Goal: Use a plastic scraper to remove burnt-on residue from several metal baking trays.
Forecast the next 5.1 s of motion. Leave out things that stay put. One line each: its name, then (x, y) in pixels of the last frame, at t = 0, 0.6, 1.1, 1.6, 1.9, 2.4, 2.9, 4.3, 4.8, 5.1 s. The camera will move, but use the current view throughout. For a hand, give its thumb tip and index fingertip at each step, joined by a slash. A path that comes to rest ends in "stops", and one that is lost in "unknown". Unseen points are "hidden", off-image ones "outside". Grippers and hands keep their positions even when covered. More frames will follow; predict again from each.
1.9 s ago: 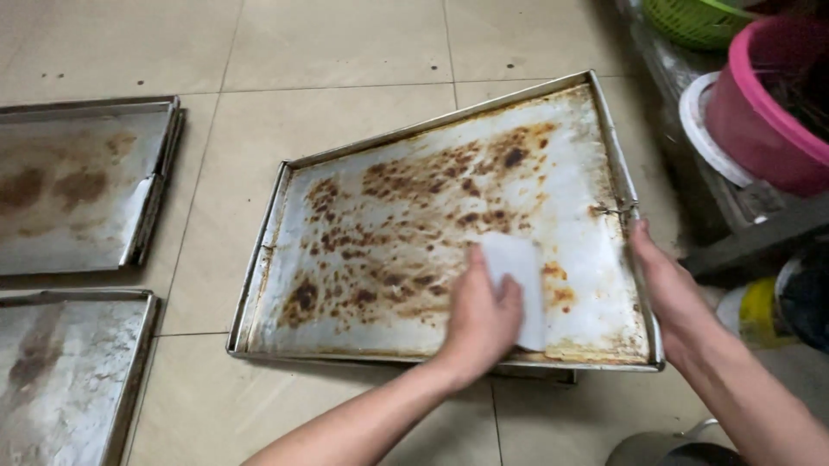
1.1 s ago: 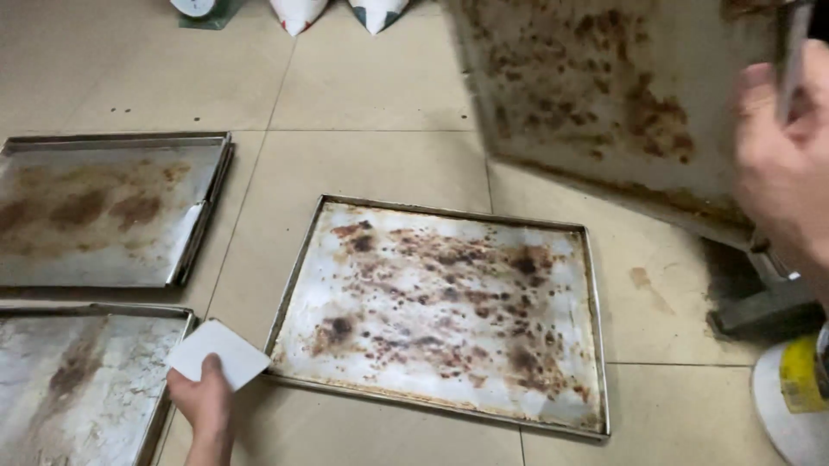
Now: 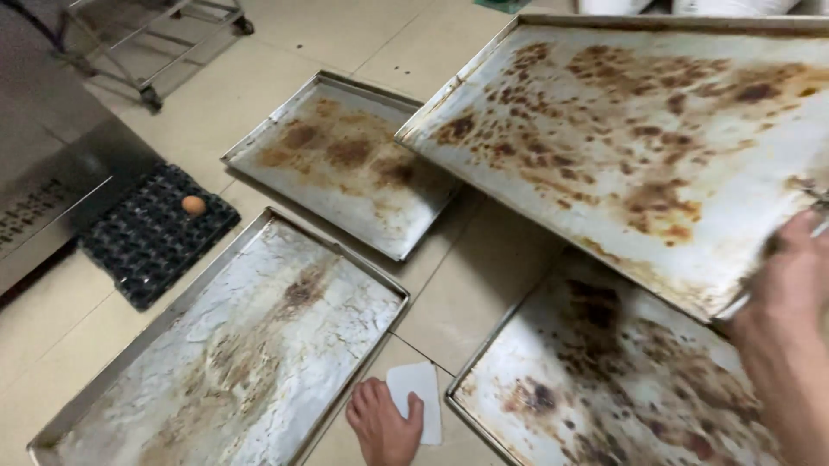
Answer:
white plastic scraper: (414, 399) (421, 396) (409, 393) (393, 358) (448, 332) (494, 379) outside outside (612, 309) outside
metal baking tray with rusty stains: (628, 142) (358, 137) (359, 148) stops
metal baking tray with dark burnt spots: (622, 382) (622, 382) (622, 382) (622, 382) (658, 431) (679, 445) (675, 436) (662, 443) (651, 450) (653, 447)
left hand: (414, 396)/(383, 385) (421, 400)/(394, 386) (409, 387)/(377, 382) (394, 346)/(370, 347) (441, 328)/(431, 314) (498, 385)/(488, 357) outside outside (626, 298)/(610, 282) outside
right hand: (794, 214)/(768, 215) (444, 186)/(441, 201) (634, 313)/(633, 311) outside outside outside outside outside outside outside

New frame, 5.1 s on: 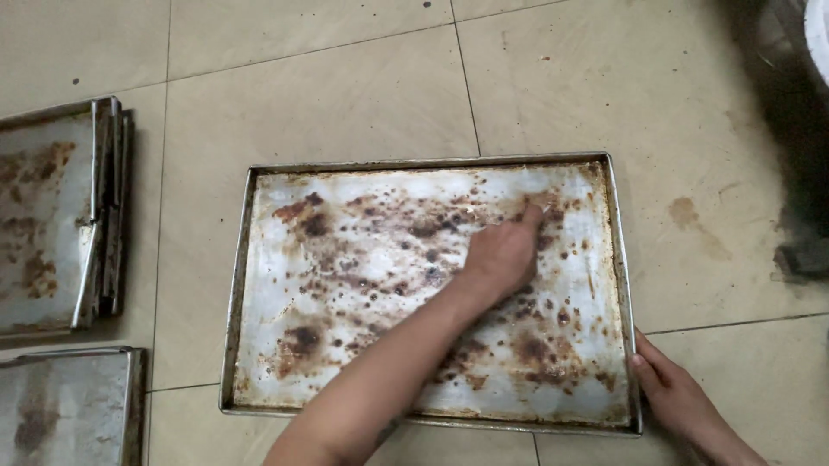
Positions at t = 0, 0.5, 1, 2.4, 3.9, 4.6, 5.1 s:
white plastic scraper: (535, 227) (314, 180) (453, 192) (551, 175) (526, 177) (591, 342) (556, 179)
left hand: (525, 231)/(521, 210) (314, 184)/(306, 184) (451, 197)/(447, 176) (555, 169)/(553, 132) (530, 195)/(527, 160) (578, 354)/(595, 326) (572, 170)/(557, 143)
right hand: (638, 362)/(632, 331) (632, 364)/(627, 337) (631, 365)/(623, 335) (625, 357)/(612, 322) (624, 358)/(613, 326) (616, 355)/(606, 326) (622, 351)/(610, 323)

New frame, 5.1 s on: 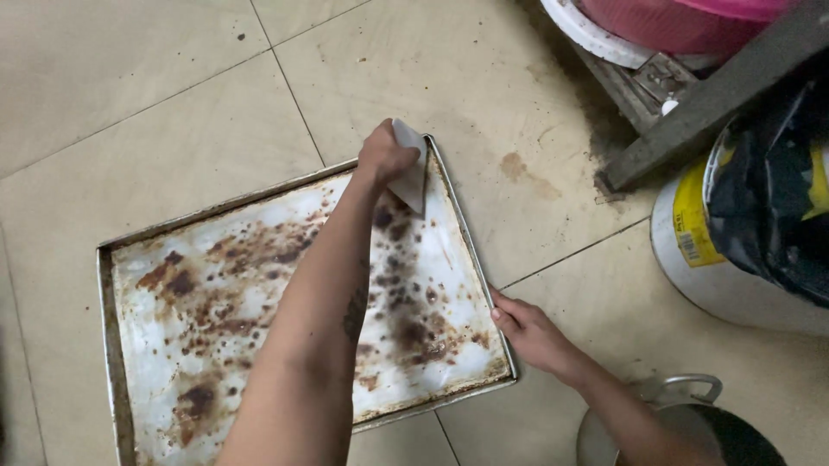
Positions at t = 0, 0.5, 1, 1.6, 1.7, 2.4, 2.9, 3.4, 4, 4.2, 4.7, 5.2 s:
white plastic scraper: (409, 168) (447, 273) (410, 192) (413, 234) (414, 217) (292, 343) (468, 306) (462, 306) outside outside outside outside
metal baking tray with dark burnt spots: (301, 308) (298, 306) (290, 303) (291, 308) (289, 309) (306, 303) (284, 299) (283, 311) stops
left hand: (417, 157)/(402, 134) (454, 286)/(454, 246) (424, 190)/(412, 164) (420, 236)/(415, 210) (426, 214)/(416, 187) (307, 342)/(290, 324) (472, 324)/(456, 305) (472, 298)/(454, 281) outside outside outside outside
right hand: (493, 315)/(481, 291) (492, 317)/(483, 295) (488, 313)/(478, 293) (493, 311)/(482, 288) (493, 310)/(482, 287) (500, 304)/(491, 283) (497, 310)/(482, 278) (528, 303)/(513, 276) outside/(823, 297) outside outside outside

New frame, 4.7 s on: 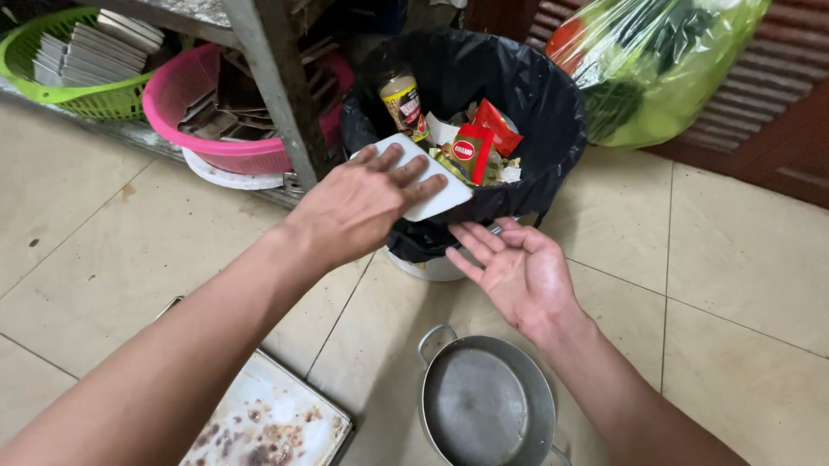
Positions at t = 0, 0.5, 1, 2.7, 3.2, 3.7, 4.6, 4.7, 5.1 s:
white plastic scraper: (414, 177) (444, 223) (197, 349) outside outside outside outside outside outside
metal baking tray with dark burnt spots: (240, 427) (240, 427) (240, 427) outside outside outside outside stops
left hand: (390, 189)/(439, 177) (416, 235)/(469, 228) (181, 376)/(169, 345) outside outside outside unknown
right hand: (510, 234)/(503, 217) (504, 237)/(499, 212) (362, 338)/(352, 330) outside outside unknown

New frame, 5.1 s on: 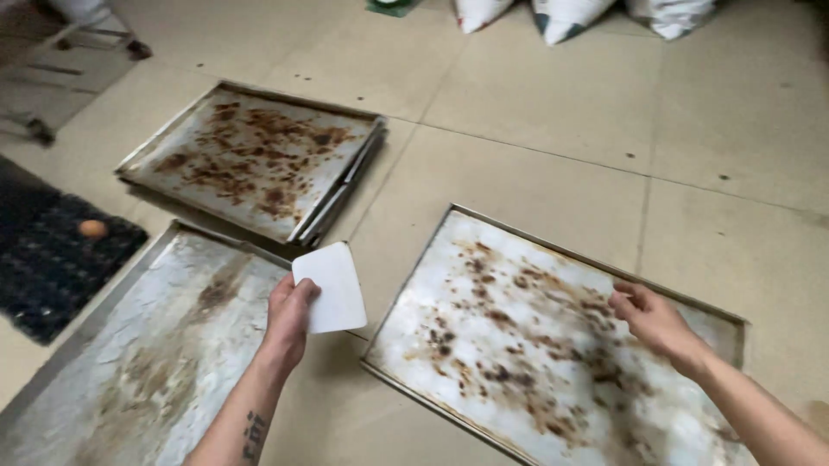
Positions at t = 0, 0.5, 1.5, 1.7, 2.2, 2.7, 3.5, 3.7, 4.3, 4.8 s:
white plastic scraper: (329, 287) (390, 289) (355, 280) (367, 297) (412, 299) (399, 304) (325, 332) (333, 332) (351, 339) (578, 412)
metal baking tray with cracked rim: (544, 347) (511, 334) (555, 339) (546, 349) (563, 320) (523, 288) (503, 310) (517, 321) (522, 340) (513, 345)
left hand: (310, 292)/(318, 277) (374, 288)/(378, 274) (347, 280)/(342, 261) (365, 296)/(357, 278) (406, 300)/(399, 280) (396, 300)/(384, 290) (314, 333)/(306, 317) (327, 330)/(317, 313) (358, 341)/(342, 316) (557, 426)/(560, 400)
right hand: (614, 300)/(615, 290) outside (714, 452)/outside outside outside (617, 378)/(627, 390) (615, 397)/(631, 382) (685, 438)/(684, 392) outside/(687, 433) outside/(686, 433)

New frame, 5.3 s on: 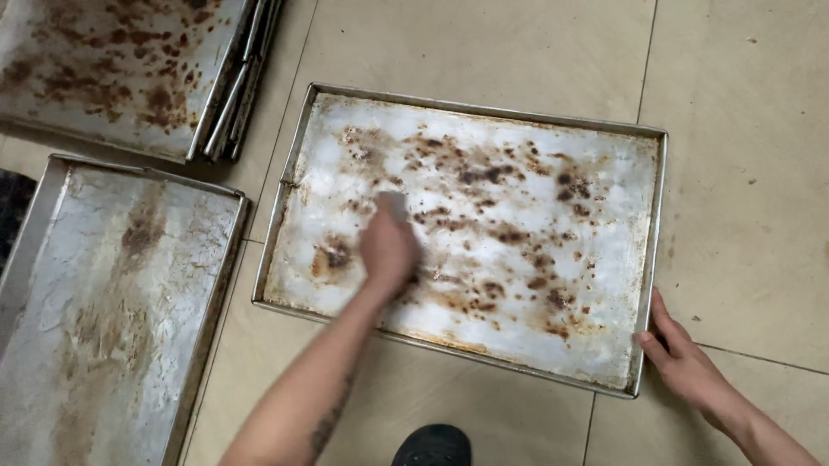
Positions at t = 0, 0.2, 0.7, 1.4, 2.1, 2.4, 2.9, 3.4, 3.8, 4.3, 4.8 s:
white plastic scraper: (394, 211) (547, 251) (340, 181) (294, 152) (314, 109) (352, 116) (376, 109) (534, 155) (432, 116) (630, 172) (610, 284)
metal baking tray with cracked rim: (466, 233) (457, 236) (458, 243) (458, 242) (464, 253) (461, 252) (461, 246) (453, 244) (438, 237) (432, 224) (437, 228)
left hand: (393, 216)/(382, 201) (531, 258)/(536, 238) (345, 190)/(329, 166) (295, 142)/(269, 123) (319, 117)/(311, 112) (344, 124)/(345, 113) (373, 114)/(373, 104) (510, 158)/(527, 147) (426, 131)/(423, 122) (613, 166)/(631, 159) (601, 262)/(631, 259)
right hand: (643, 335)/(650, 289) (639, 335)/(644, 291) (637, 338)/(645, 293) (631, 342)/(641, 301) (638, 359)/(647, 319) (637, 364)/(646, 323) (635, 355)/(644, 318) (629, 352)/(636, 312) (622, 350)/(630, 306) (618, 343)/(623, 299) (617, 341)/(624, 297)

